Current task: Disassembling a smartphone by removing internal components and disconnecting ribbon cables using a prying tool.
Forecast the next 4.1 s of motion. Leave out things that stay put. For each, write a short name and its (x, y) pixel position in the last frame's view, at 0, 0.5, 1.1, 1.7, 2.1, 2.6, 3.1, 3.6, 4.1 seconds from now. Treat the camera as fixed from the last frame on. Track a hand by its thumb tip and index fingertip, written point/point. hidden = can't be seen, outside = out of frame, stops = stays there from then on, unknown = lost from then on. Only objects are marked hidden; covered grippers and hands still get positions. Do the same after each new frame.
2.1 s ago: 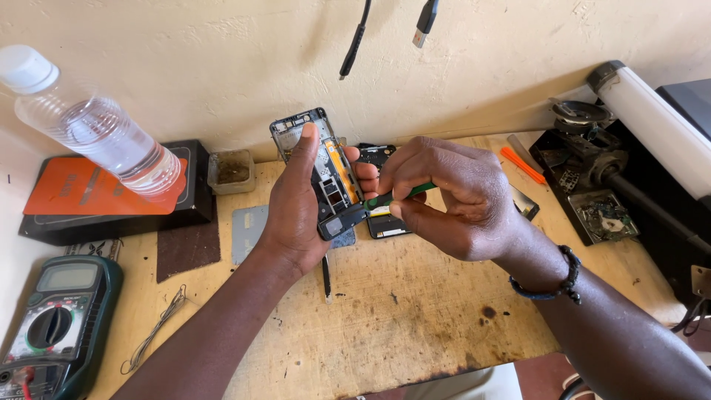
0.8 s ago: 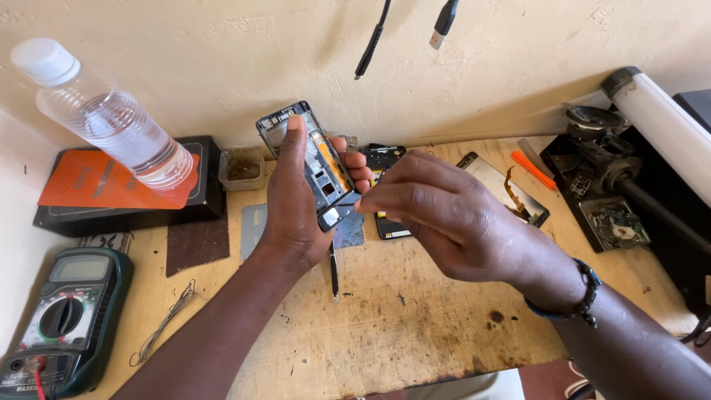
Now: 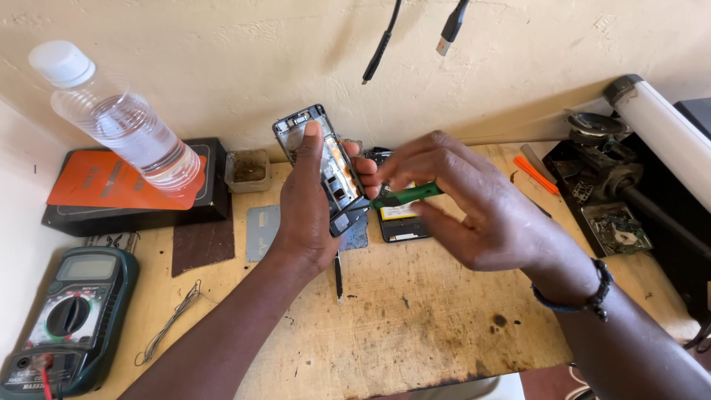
opened smartphone frame: (322, 169) (323, 169) (323, 169) (327, 169) (328, 169) (327, 168) (365, 193) (335, 173) (322, 169)
green screwdriver: (398, 198) (396, 196) (402, 193) (413, 188) (412, 191) (424, 189) (441, 188) (425, 199) (410, 203)
left hand: (309, 130)/(357, 150) (311, 131)/(357, 150) (310, 129)/(357, 150) (314, 133)/(361, 150) (312, 132)/(364, 152) (323, 131)/(365, 151) (382, 156)/(403, 194) (341, 138)/(375, 158) (317, 129)/(360, 151)
right hand: (411, 201)/(390, 183) (401, 194)/(398, 190) (393, 202)/(396, 186) (405, 193)/(413, 180) (405, 196)/(416, 185) (417, 190)/(432, 188) (442, 190)/(439, 192) (416, 199)/(429, 198) (406, 203)/(415, 209)

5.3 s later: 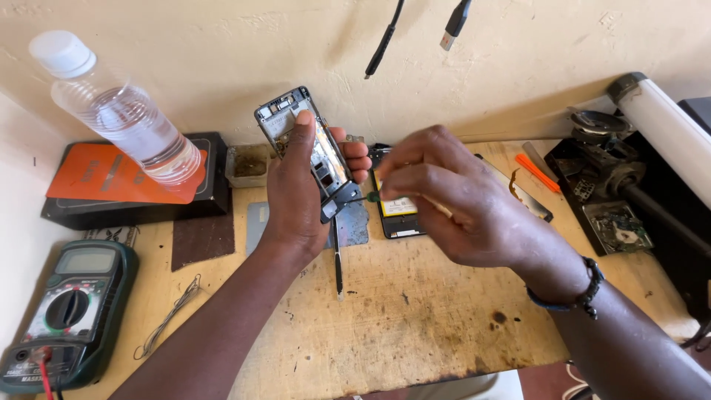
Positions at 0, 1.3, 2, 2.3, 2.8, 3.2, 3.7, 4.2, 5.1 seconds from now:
opened smartphone frame: (309, 153) (309, 156) (308, 154) (324, 156) (369, 186) (368, 189) (344, 173) (337, 170) (336, 163)
green screwdriver: (378, 196) (387, 169) (393, 180) (426, 176) (440, 177) (441, 182) (393, 209) (380, 219) (378, 217)
left hand: (303, 117)/(346, 134) (302, 121)/(346, 138) (302, 118)/(345, 135) (333, 124)/(362, 145) (389, 156)/(406, 191) (387, 155)/(405, 193) (347, 132)/(384, 160) (336, 125)/(378, 155) (276, 113)/(376, 143)
right hand: (415, 182)/(388, 196) (389, 168)/(383, 167) (391, 181)/(393, 179) (431, 177)/(421, 180) (448, 179)/(437, 186) (458, 182)/(447, 185) (403, 207)/(405, 216) (398, 218)/(391, 232) (421, 217)/(394, 218)

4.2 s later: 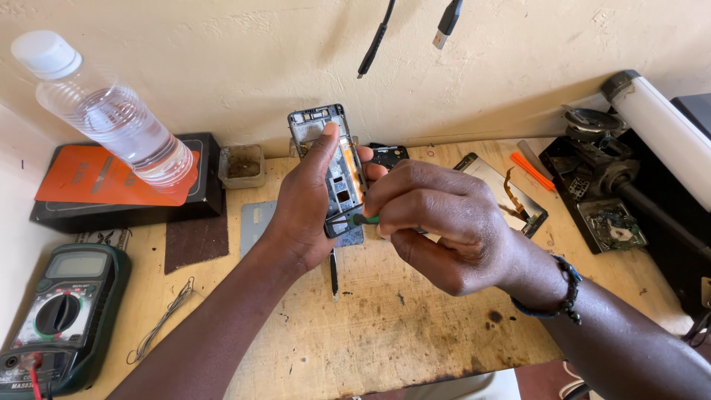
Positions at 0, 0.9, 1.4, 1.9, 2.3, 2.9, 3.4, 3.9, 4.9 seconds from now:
opened smartphone frame: (330, 170) (329, 163) (322, 157) (317, 157) (317, 156) (321, 159) (347, 172) (368, 189) (319, 160)
green screwdriver: (372, 219) (370, 217) (377, 216) (373, 212) (375, 207) (377, 213) (426, 186) (439, 181) (373, 224)
left hand: (328, 125)/(372, 154) (267, 113)/(369, 142) (251, 112)/(364, 134) (247, 112)/(355, 133) (250, 110)/(356, 135) (256, 115)/(358, 139) (309, 121)/(391, 166) (352, 140)/(404, 192) (253, 115)/(354, 140)
right hand: (391, 218)/(383, 232) (413, 217)/(386, 218) (372, 240)/(380, 210) (402, 199)/(369, 200) (367, 243)/(372, 194) (381, 219)/(387, 214) (427, 180)/(421, 191) (440, 176)/(437, 183) (382, 222)/(386, 225)

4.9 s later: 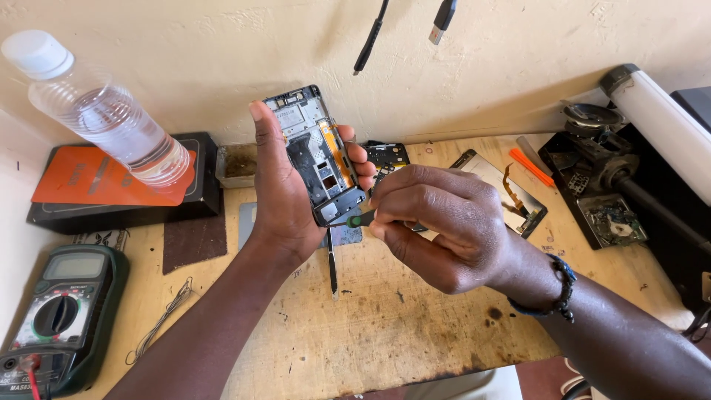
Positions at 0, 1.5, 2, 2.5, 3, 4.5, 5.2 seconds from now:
opened smartphone frame: (314, 156) (299, 147) (301, 146) (301, 146) (302, 146) (339, 166) (317, 156)
green screwdriver: (368, 218) (366, 203) (368, 208) (367, 207) (372, 205) (425, 180) (371, 210)
left hand: (246, 110)/(349, 135) (229, 108)/(328, 127) (233, 107)/(332, 126) (232, 108)/(330, 130) (232, 107)/(332, 127) (296, 115)/(378, 156) (255, 112)/(356, 135)
right hand: (377, 216)/(381, 219) (366, 210)/(364, 189) (378, 203)/(357, 198) (367, 216)/(365, 206) (371, 214)/(361, 201) (420, 172)/(426, 183) (388, 199)/(385, 213)

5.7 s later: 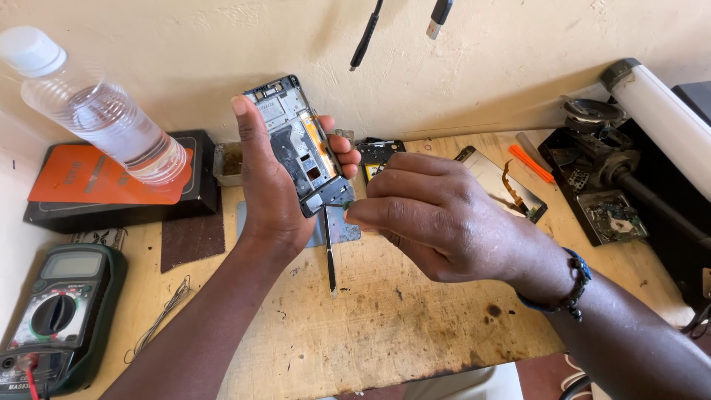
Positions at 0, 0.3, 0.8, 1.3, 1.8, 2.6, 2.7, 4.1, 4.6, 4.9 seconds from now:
opened smartphone frame: (299, 146) (291, 145) (297, 145) (288, 143) (297, 144) (301, 145) (301, 145) (336, 162) (365, 184) (364, 185)
green screwdriver: (350, 206) (361, 203) (367, 200) (365, 198) (363, 199) (373, 196) (375, 195) (422, 184) (431, 175) (450, 154)
left hand: (228, 109)/(329, 126) (219, 109)/(322, 124) (224, 109)/(328, 122) (220, 112)/(323, 122) (229, 111)/(331, 122) (235, 108)/(333, 125) (237, 108)/(334, 125) (303, 114)/(379, 159) (348, 132)/(404, 191) (347, 132)/(402, 192)
right hand: (372, 223)/(353, 214) (356, 219)/(355, 191) (350, 229)/(350, 181) (352, 231)/(346, 181) (378, 193)/(367, 187) (382, 205)/(373, 193) (356, 219)/(372, 179) (435, 187)/(417, 188) (439, 178)/(427, 182) (452, 147)/(444, 154)

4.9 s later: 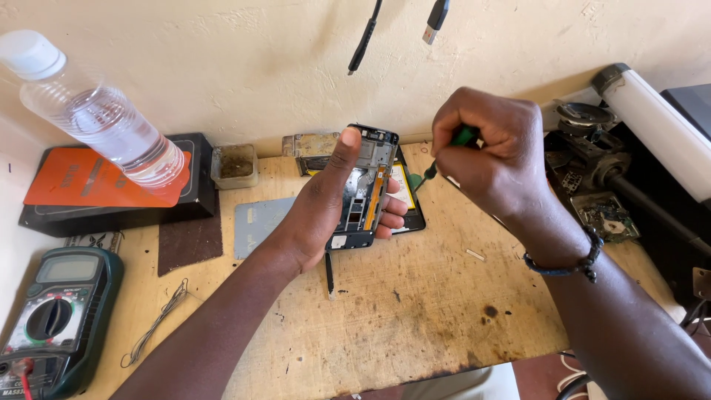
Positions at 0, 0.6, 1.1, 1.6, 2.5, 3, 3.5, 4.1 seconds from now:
opened smartphone frame: (362, 186) (314, 153) (296, 143) (287, 141) (279, 132) (278, 131) (275, 131) (268, 130)
green screwdriver: (447, 154) (442, 148) (434, 186) stops
metal tweezers: (329, 269) (329, 269) (329, 269) (329, 269) (326, 268) (312, 280) (308, 282) (349, 304)
left hand: (346, 133)/(399, 192) (261, 102)/(360, 138) (233, 94)/(345, 126) (220, 93)/(328, 123) (207, 80)/(312, 106) (205, 79)/(320, 113) (204, 78)/(318, 110) (195, 82)/(310, 109)
right hand: (448, 148)/(440, 155) (431, 146)/(425, 149) (426, 168)/(413, 158) (358, 169)/(355, 171) (352, 234)/(328, 256) (329, 248)/(314, 266) (327, 260)/(301, 277) (320, 245)/(321, 248)

